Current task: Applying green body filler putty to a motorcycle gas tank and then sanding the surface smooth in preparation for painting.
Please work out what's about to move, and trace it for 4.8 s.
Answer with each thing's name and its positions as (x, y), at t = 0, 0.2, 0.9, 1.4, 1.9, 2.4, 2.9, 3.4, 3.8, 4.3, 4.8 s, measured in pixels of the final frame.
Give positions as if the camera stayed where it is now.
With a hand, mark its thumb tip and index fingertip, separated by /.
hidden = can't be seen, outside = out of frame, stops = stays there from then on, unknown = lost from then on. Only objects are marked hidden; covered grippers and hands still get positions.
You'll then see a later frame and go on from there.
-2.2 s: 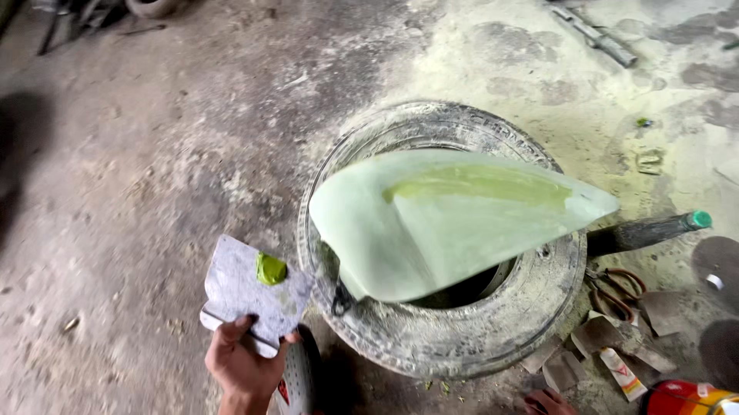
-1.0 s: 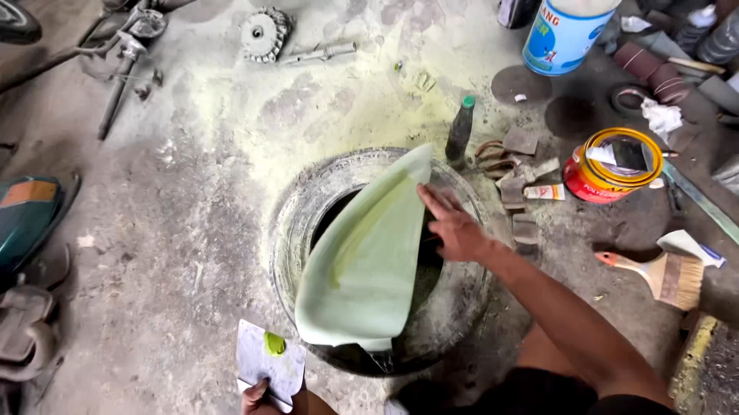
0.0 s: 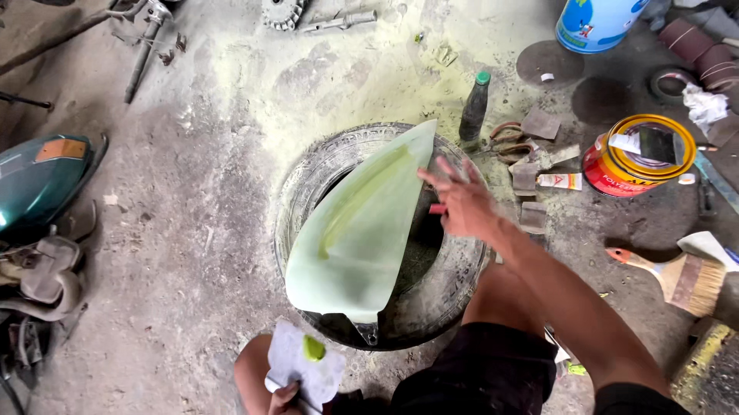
metal putty mixing plate: (305, 367) (323, 351) (328, 361) (354, 336) (365, 342) (359, 324) (302, 281) (303, 287) (304, 284) (324, 275) (329, 273)
red plastic spreader: (438, 209) (434, 203) (407, 275) (413, 353) (385, 359) (369, 367) (439, 189) (441, 166) (416, 171) (423, 169) (416, 178)
left hand: (292, 384)/(292, 355) (308, 373)/(305, 349) (314, 382)/(312, 355) (344, 364)/(348, 336) (365, 368)/(370, 350) (348, 346)/(352, 332) (298, 306)/(295, 285) (296, 309)/(295, 289) (298, 308)/(299, 288) (316, 303)/(317, 283) (318, 301)/(321, 280)
right hand: (442, 221)/(444, 214) (442, 218)/(442, 215) (404, 279)/(398, 277) (414, 371)/(402, 359) (382, 382)/(368, 363) (379, 364)/(372, 357) (445, 186)/(452, 188) (446, 162)/(453, 163) (427, 174)/(420, 171) (439, 182)/(424, 168) (435, 190)/(419, 177)

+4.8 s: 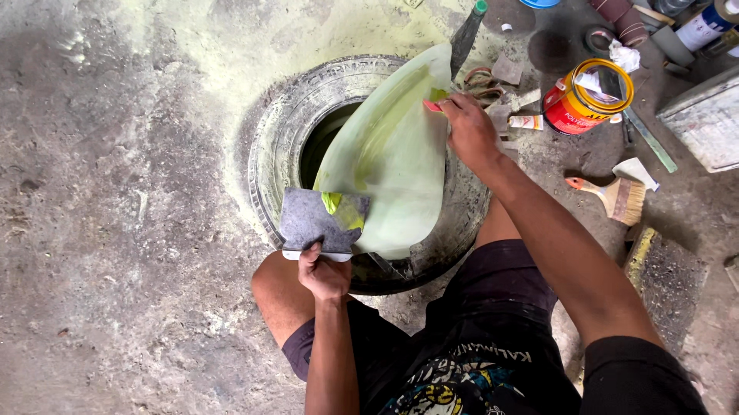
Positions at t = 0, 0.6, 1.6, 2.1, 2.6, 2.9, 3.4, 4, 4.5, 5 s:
metal putty mixing plate: (323, 224) (323, 223) (323, 224) (324, 230) (327, 226) (330, 223) (333, 221) (337, 247) (377, 268) (398, 294)
red plastic spreader: (433, 106) (429, 130) (428, 195) (452, 85) (442, 91) (442, 102) (438, 135) (427, 201) (484, 281) (485, 257)
left hand: (316, 255)/(314, 233) (315, 252)/(314, 231) (318, 253)/(316, 234) (318, 256)/(314, 229) (320, 251)/(317, 243) (324, 248)/(318, 233) (327, 252)/(322, 226) (332, 273)/(320, 244) (372, 295)/(363, 269) (390, 319)/(382, 282)
right hand: (452, 119)/(438, 104) (449, 154)/(435, 130) (452, 203)/(435, 187) (462, 84)/(464, 88) (460, 106)/(445, 88) (464, 116)/(442, 102) (458, 148)/(443, 137) (451, 216)/(433, 204) (505, 297)/(479, 288) (489, 263)/(489, 246)

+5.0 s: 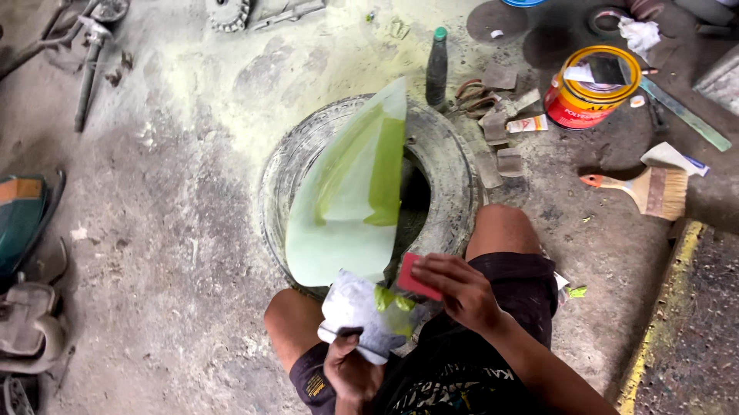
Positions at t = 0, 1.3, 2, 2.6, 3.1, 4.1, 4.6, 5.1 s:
metal putty mixing plate: (365, 315) (328, 335) (328, 338) (327, 340) (328, 339) (371, 328) (369, 338) (368, 345)
red plastic spreader: (420, 277) (423, 144) (418, 154) (417, 179) (416, 210) (435, 327) (450, 126) (424, 125)
left hand: (354, 338)/(352, 305) (317, 357)/(312, 348) (318, 361)/(315, 352) (317, 364)/(312, 358) (319, 361)/(315, 349) (358, 348)/(358, 331) unknown
right hand: (430, 282)/(419, 267) (426, 142)/(425, 139) (415, 163)/(414, 153) (413, 192)/(416, 177) (412, 222)/(410, 207) (451, 339)/(429, 312) (455, 131)/(452, 128) (439, 126)/(441, 130)

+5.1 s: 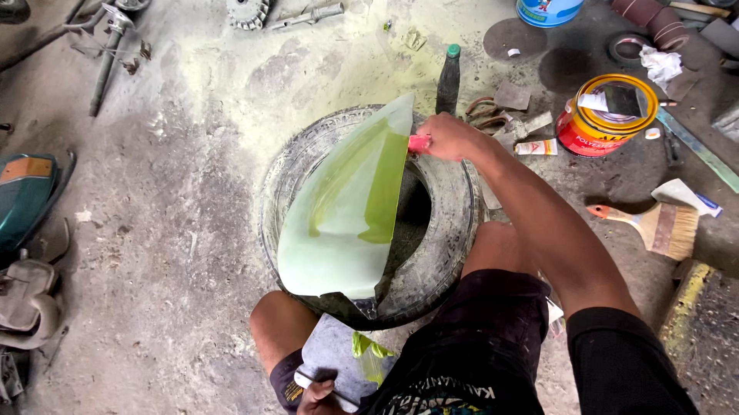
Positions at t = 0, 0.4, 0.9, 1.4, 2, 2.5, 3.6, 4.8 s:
metal putty mixing plate: (345, 361) (347, 362) (344, 350) (359, 327) (360, 327) (357, 326) (312, 319) (276, 226)
red plastic spreader: (419, 144) (420, 156) (423, 194) (422, 247) (397, 338) (414, 313) (404, 324) (368, 157)
left hand: (329, 382)/(332, 375) (331, 380)/(335, 355) (325, 371)/(334, 367) (344, 349)/(346, 326) (353, 358)/(353, 328) (350, 359)/(343, 356) (317, 350)/(290, 323) (264, 246)/(270, 241)
right hand: (434, 146)/(436, 151) (438, 175)/(423, 152) (428, 189)/(429, 181) (446, 257)/(441, 237) (410, 348)/(394, 328) (431, 322)/(410, 309) (404, 315)/(391, 322) (377, 155)/(366, 163)

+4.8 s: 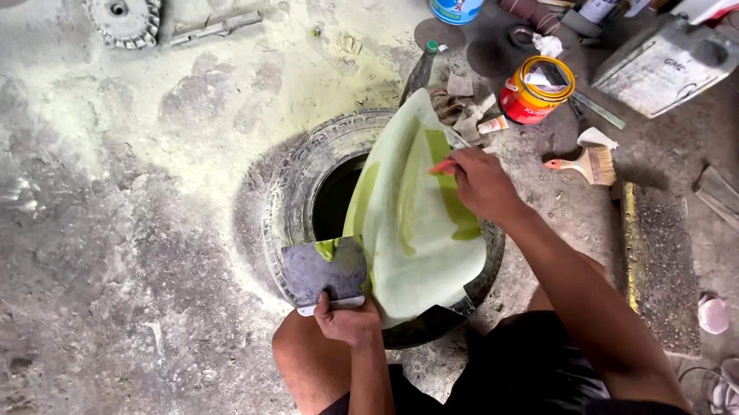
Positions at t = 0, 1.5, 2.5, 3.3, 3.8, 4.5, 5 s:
metal putty mixing plate: (326, 273) (322, 260) stops
red plastic spreader: (443, 168) (435, 189) (456, 242) (490, 294) (451, 241) (481, 269) (459, 248)
left hand: (323, 300)/(322, 293) (319, 285)/(318, 281) (320, 284)/(320, 279) (313, 286)/(317, 280) stops
right hand: (454, 164)/(441, 175) (458, 202)/(432, 192) (479, 248)/(451, 243) (489, 301)/(465, 286) (468, 243)/(449, 240) (479, 288)/(457, 268) (482, 256)/(459, 246)

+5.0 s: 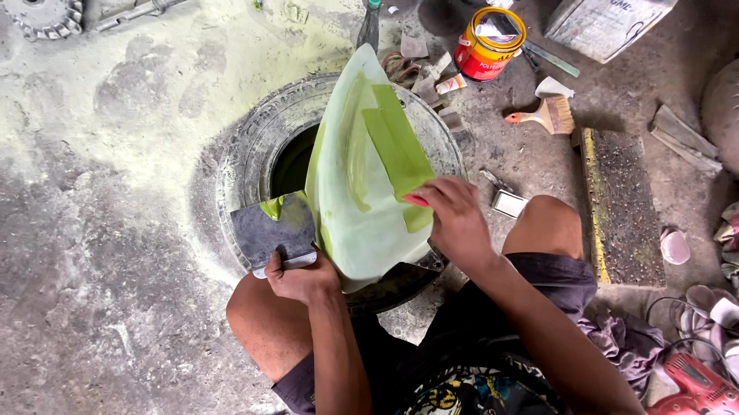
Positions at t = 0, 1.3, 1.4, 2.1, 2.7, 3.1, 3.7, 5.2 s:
metal putty mixing plate: (275, 232) (274, 227) (274, 225) (270, 228) (265, 229) stops
red plastic spreader: (416, 199) (403, 195) (404, 196) (437, 236) (423, 178) (422, 193) (449, 224) (442, 233)
left hand: (272, 252)/(277, 248) (272, 247)/(272, 243) (272, 247)/(272, 243) (268, 250)/(269, 245) (259, 251)/(263, 249) (261, 253)/(263, 250) stops
right hand: (439, 205)/(415, 197) (428, 208)/(398, 198) (428, 209)/(399, 200) (423, 261)/(412, 239) (433, 183)/(419, 182) (430, 199)/(415, 192) (442, 245)/(427, 223) (435, 249)/(417, 234)

